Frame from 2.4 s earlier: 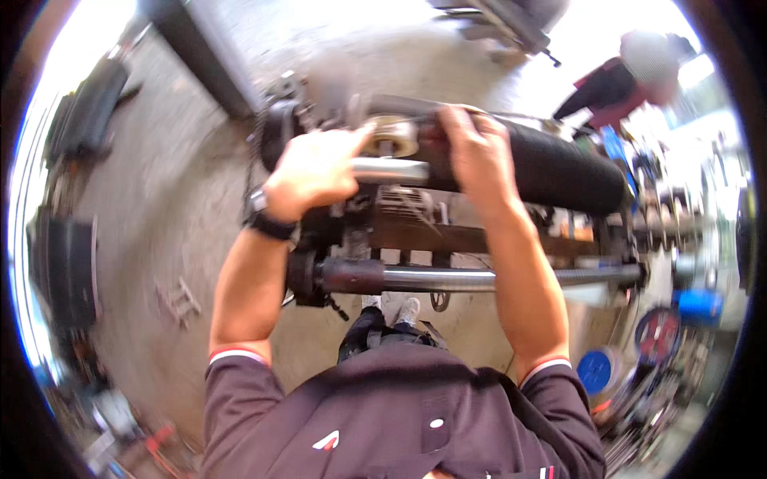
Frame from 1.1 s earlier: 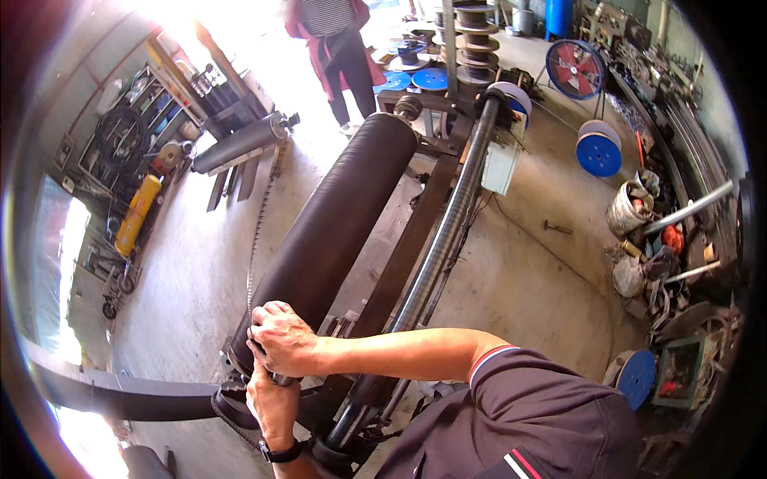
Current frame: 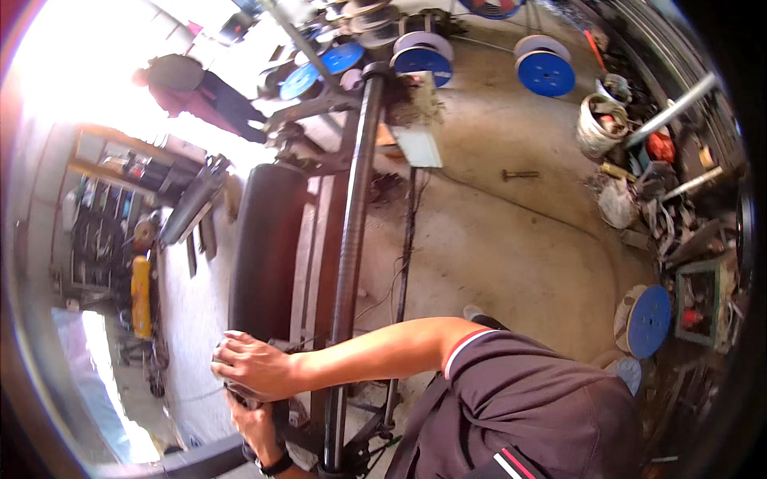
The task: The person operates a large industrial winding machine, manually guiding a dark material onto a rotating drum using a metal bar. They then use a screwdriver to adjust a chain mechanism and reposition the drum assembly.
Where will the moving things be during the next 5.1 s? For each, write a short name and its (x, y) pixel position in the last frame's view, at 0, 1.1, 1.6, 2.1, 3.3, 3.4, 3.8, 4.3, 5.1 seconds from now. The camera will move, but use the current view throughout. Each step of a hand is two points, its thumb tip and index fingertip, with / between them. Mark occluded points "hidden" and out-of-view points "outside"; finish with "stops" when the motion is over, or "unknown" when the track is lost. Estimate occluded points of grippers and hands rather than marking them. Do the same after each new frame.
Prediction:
metal guide arm with pulley and pipe handle: (258, 386) (254, 290) hidden hidden (256, 291) (253, 295) (258, 294) (273, 290) (289, 284)
wooden-handled hammer: (519, 175) (519, 175) (519, 175) (518, 189) (291, 105) (282, 104) (278, 111) hidden hidden
thin serrated metal wire: (201, 396) hidden hidden hidden (177, 348) (183, 346) (186, 337) (220, 339) (258, 319)
left hand: (266, 393)/(229, 381) (277, 294)/(244, 278) (260, 270)/(232, 259) (226, 319)/(196, 308) (278, 319)/(227, 310) (275, 324)/(223, 315) (274, 312)/(228, 313) (284, 314)/(238, 313) (321, 300)/(254, 294)
right hand: (237, 384)/(218, 366) (417, 205)/(415, 200) (505, 197)/(509, 193) (511, 194)/(511, 190) (285, 116)/(281, 119) (275, 120)/(276, 120) (268, 118)/(269, 122) (250, 214)/(240, 218) (269, 262)/(266, 274)

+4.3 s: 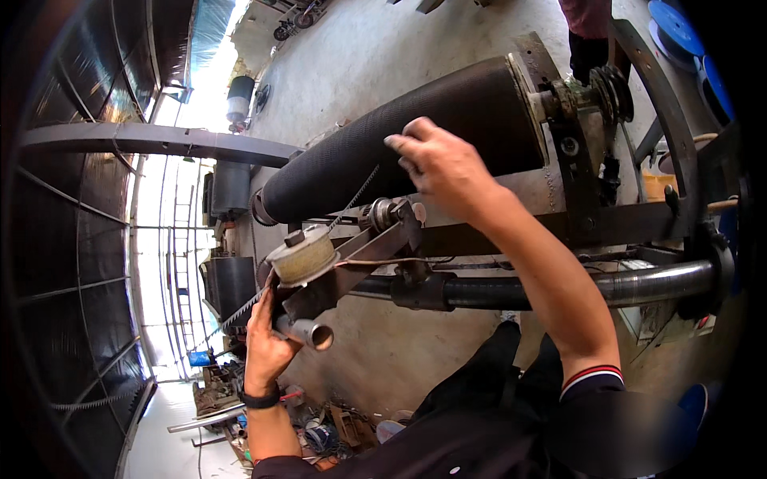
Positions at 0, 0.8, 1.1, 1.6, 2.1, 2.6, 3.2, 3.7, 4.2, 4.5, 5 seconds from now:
metal guide arm with pulley and pipe handle: (330, 275) (342, 320) (345, 320) (343, 319) (339, 319) (342, 315) (350, 312) (353, 292) (388, 259) (415, 241) (517, 182)
thin serrated metal wire: (228, 323) (257, 384) (257, 376) (259, 374) (257, 376) (256, 372) (257, 375) (247, 344) (244, 277) (232, 269) (326, 139)
left hand: (301, 327)/(273, 278) (321, 368)/(283, 315) (323, 367)/(283, 306) (322, 366)/(283, 308) (318, 367)/(281, 308) (324, 367)/(281, 304) (323, 366)/(288, 302) (325, 350)/(288, 282) (360, 340)/(327, 234) (388, 342)/(373, 214) (531, 288)/(530, 115)
right hand: (413, 161)/(399, 144) (387, 200)/(371, 206) (389, 198)/(377, 206) (386, 199)/(374, 204) (388, 203)/(376, 206) (397, 195)/(379, 203) (406, 197)/(393, 197) (424, 200)/(410, 197) (456, 193)/(450, 189) (496, 182)/(479, 171) (566, 161)/(539, 146)

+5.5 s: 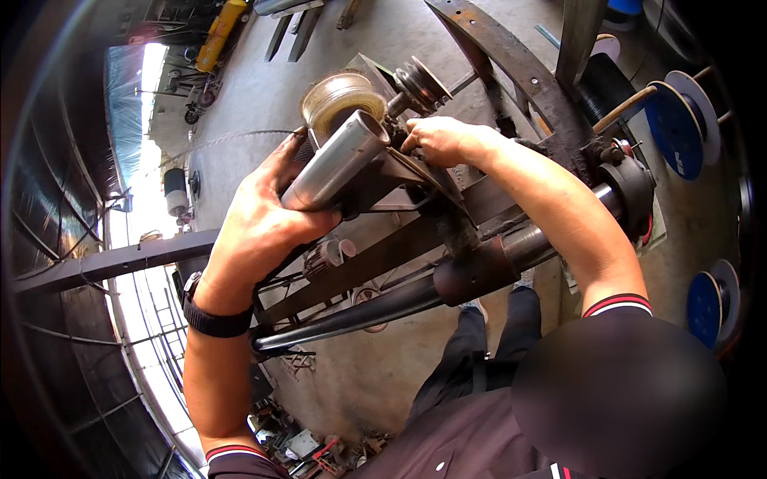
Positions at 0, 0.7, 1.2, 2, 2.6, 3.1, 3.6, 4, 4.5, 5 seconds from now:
metal guide arm with pulley and pipe handle: (366, 162) (374, 157) (373, 154) (412, 137) hidden hidden hidden hidden hidden hidden
thin serrated metal wire: (246, 134) (244, 171) (243, 173) (222, 142) hidden hidden hidden hidden hidden hidden
left hand: (335, 215)/(310, 137) (304, 220)/(299, 159) (301, 230)/(302, 171) (334, 374)/(315, 337) (382, 425)/(372, 413) (407, 423)/(411, 423) (316, 411)/(317, 413) (249, 355)/(251, 352) (249, 310)/(251, 307) (244, 301)/(247, 297)
right hand: (430, 154)/(405, 155) (431, 151)/(408, 151) (431, 146)/(407, 148) (583, 189)/(594, 160) (340, 378)/(340, 375) (317, 391)/(316, 388) (283, 381)/(283, 378) (277, 338)/(280, 332) (291, 313)/(295, 315) (306, 284)/(310, 285)

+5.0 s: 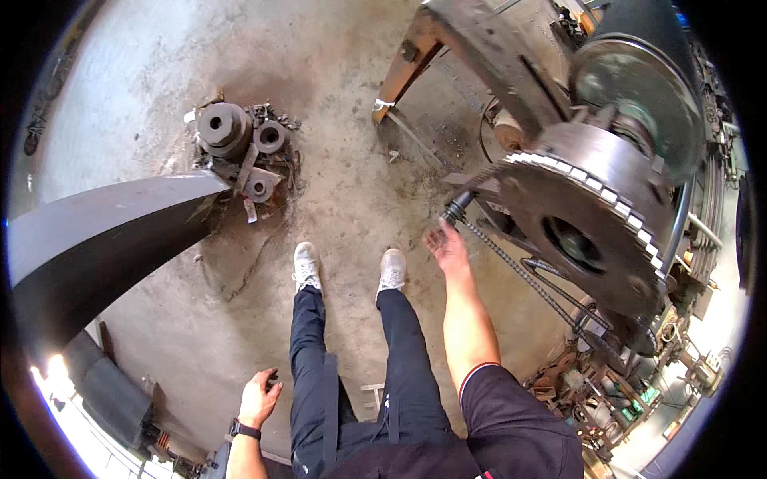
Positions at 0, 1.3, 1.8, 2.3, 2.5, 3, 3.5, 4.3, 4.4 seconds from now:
long roller drive chain: (611, 206) (577, 210) (563, 195) (583, 216) (560, 193) (581, 239) (546, 223) (545, 246) (543, 245)
left hand: (279, 386)/(274, 370) (452, 211)/(449, 184) (445, 202)/(443, 190) (440, 246)/(441, 240) (414, 234)/(417, 229) (444, 171)/(444, 99) (413, 126)/(425, 109) (472, 153)/(488, 132) (451, 157)/(475, 142)
right hand: (441, 219)/(435, 224) (477, 209)/(465, 198) (496, 204)/(477, 190) (498, 207)/(468, 202) (453, 262)/(440, 262) (485, 333)/(493, 323) (609, 309)/(624, 296) (621, 325)/(647, 312) (622, 328)/(647, 317)

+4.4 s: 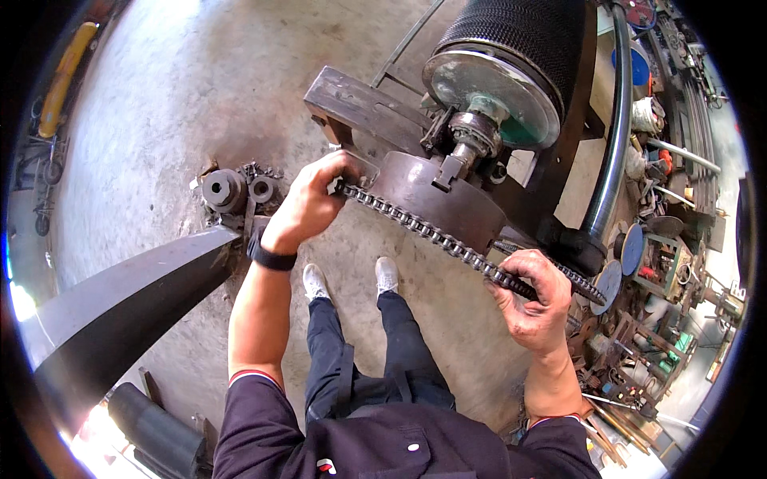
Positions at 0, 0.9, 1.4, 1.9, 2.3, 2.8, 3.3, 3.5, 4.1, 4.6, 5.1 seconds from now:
long roller drive chain: (429, 232) (393, 273) (475, 273) hidden hidden hidden (538, 303) stops
T-handle chuck key: hidden hidden hidden (34, 329) (51, 256) (140, 261) (445, 213) (494, 196) (451, 202) (374, 164) (439, 113)
left hand: (344, 196)/(350, 184) (328, 239)/(334, 227) (410, 258)/(414, 245) (282, 338)/(279, 331) (192, 362)/(189, 350) (169, 375)/(164, 362) (284, 431)/outside (468, 270)/(586, 189) (499, 229)/(511, 199) (402, 185)/(386, 140) (419, 148)/(377, 108)
right hand: (495, 282)/(508, 269) (430, 297)/(427, 286) (463, 273)/(463, 269) (382, 290)/(373, 282) unknown

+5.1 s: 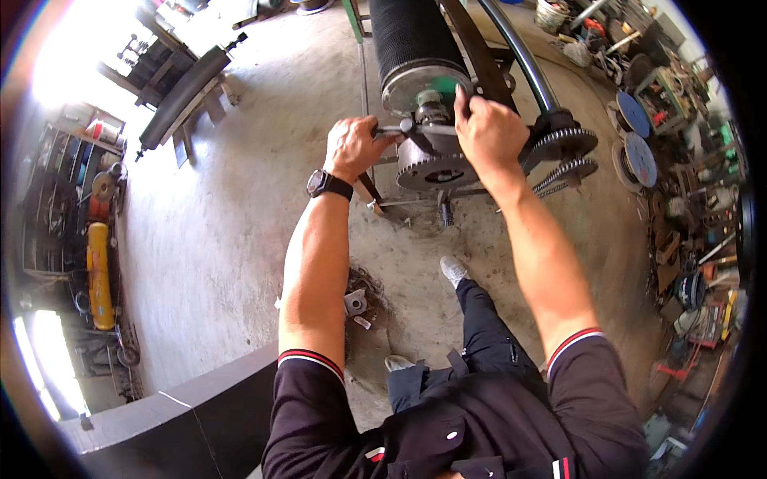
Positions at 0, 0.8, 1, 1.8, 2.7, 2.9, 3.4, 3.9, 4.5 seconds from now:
T-handle chuck key: (409, 128) (402, 118) (402, 124) (403, 125) (409, 124) (404, 143) (382, 134) (241, 379) (168, 361)
left hand: (401, 137)/(371, 136) (400, 133)/(370, 134) (400, 136)/(368, 133) (399, 141)/(365, 142) (410, 172)/(406, 186) (422, 154)/(423, 154) (391, 289)/(397, 292) outside outside
right hand: (458, 91)/(473, 119) (457, 93)/(472, 117) (467, 96)/(479, 122) (495, 79)/(465, 95) (367, 66)/(381, 70) (356, 162)/(357, 133) (348, 166)/(320, 170) (202, 475)/outside (152, 465)/(132, 470)

